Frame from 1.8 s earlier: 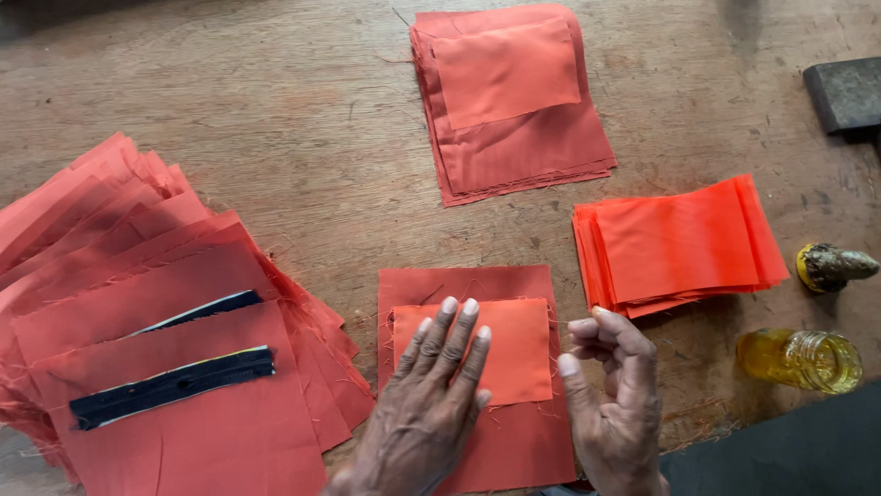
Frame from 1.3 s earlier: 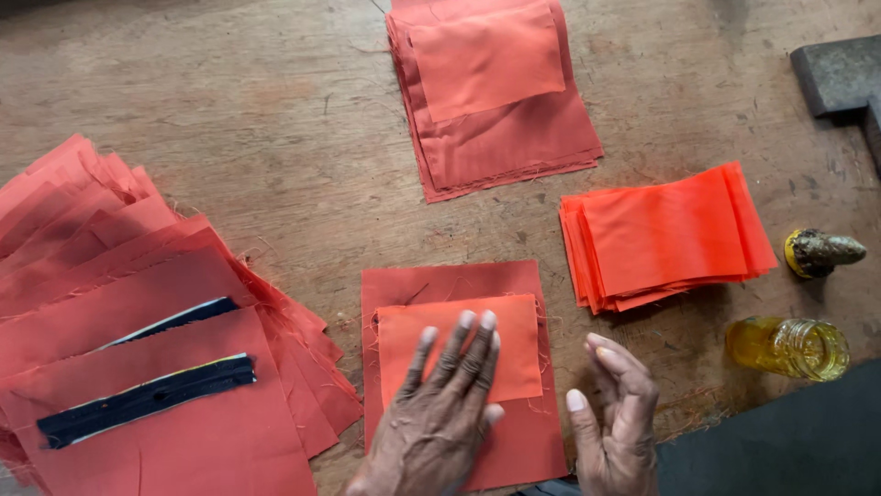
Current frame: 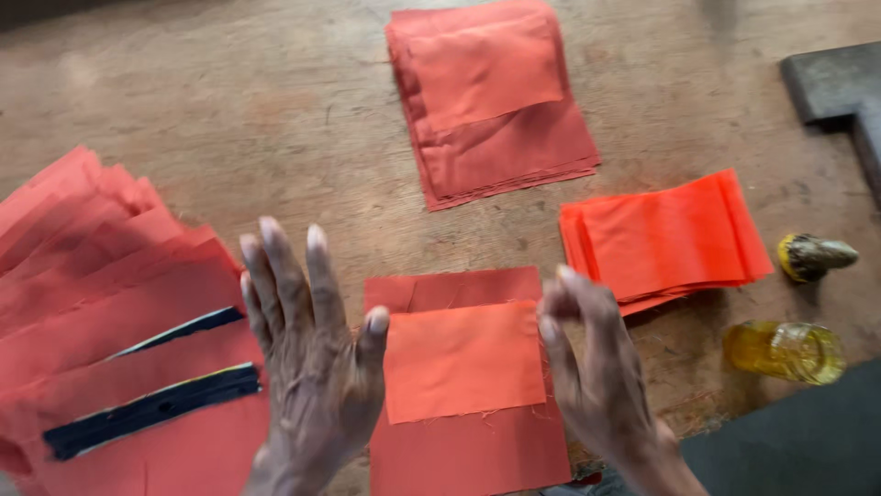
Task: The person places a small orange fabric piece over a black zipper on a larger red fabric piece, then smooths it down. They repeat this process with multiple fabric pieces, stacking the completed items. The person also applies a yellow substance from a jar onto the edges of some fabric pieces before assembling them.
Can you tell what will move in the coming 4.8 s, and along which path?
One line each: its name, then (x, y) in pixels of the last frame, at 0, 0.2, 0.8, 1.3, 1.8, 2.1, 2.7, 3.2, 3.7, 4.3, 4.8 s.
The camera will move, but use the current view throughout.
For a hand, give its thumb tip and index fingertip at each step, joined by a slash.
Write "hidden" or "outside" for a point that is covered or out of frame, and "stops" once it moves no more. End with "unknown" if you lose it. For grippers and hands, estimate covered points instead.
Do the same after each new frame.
left hand: (392, 318)/(324, 243) (436, 261)/(381, 180) (562, 251)/(550, 165) (598, 337)/(597, 254) (598, 368)/(594, 285) (557, 343)/(539, 261) (461, 345)/(408, 269) (455, 311)/(414, 241) (457, 251)/(418, 171) (504, 233)/(479, 150) (545, 236)/(534, 159)
right hand: (541, 324)/(560, 274) (540, 391)/(549, 346) (553, 412)/(569, 378) (612, 438)/(623, 400) (610, 415)/(625, 377) (567, 416)/(596, 369) (551, 414)/(580, 367) (566, 404)/(590, 363) (566, 397)/(594, 362) (567, 399)/(584, 365) (562, 398)/(578, 363)

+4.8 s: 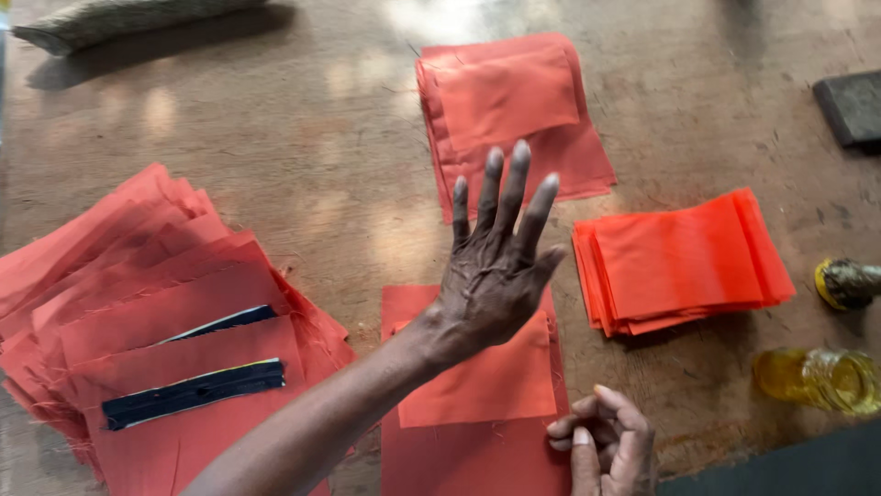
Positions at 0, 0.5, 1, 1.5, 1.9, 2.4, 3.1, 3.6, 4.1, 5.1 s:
red fabric panel with orange patch: (474, 394) (474, 394) (474, 394) (474, 394) (474, 394) (474, 394) (485, 390) (559, 364) (519, 134) (510, 122)
left hand: (562, 256)/(550, 182) (619, 282)/(619, 207) (602, 385)/(593, 299) (504, 380)/(481, 300) (478, 321)/(455, 243) (492, 369)/(460, 282) (454, 334)/(453, 321) (483, 296)/(492, 270) (452, 86)/(454, 87) (645, 253)/(636, 240)
right hand: (585, 427)/(602, 391) (609, 435)/(635, 406) (666, 438)/(710, 421) (584, 403)/(610, 362) (587, 407)/(610, 368) (575, 415)/(598, 376) (549, 373)/(601, 309) (662, 362)/(757, 302) (698, 308)/(662, 297) (614, 437)/(645, 409)

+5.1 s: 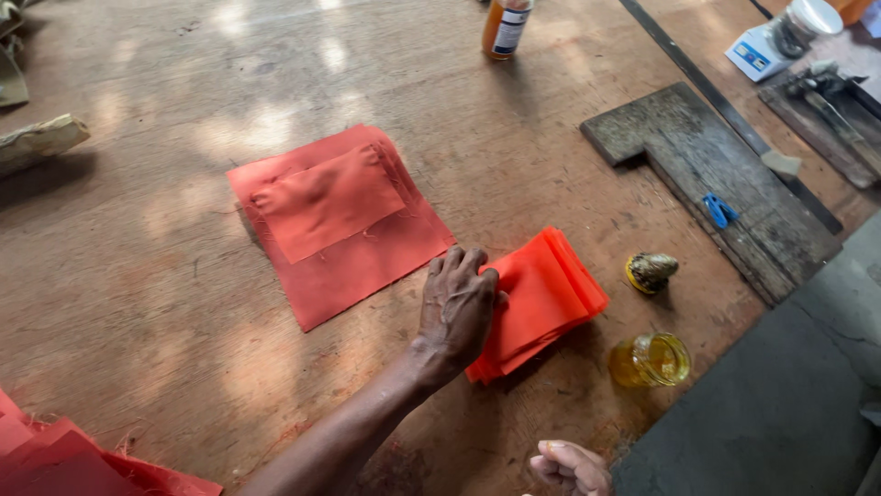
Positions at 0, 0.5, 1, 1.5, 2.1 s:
left hand: (499, 292)/(489, 283) (491, 277)/(482, 273) (478, 281)/(478, 259) (512, 299)/(509, 271) (492, 320)/(520, 271)
right hand: (532, 467)/(549, 428) (531, 477)/(550, 445) (547, 458)/(568, 423) (551, 343)/(603, 292) (546, 352)/(584, 313)

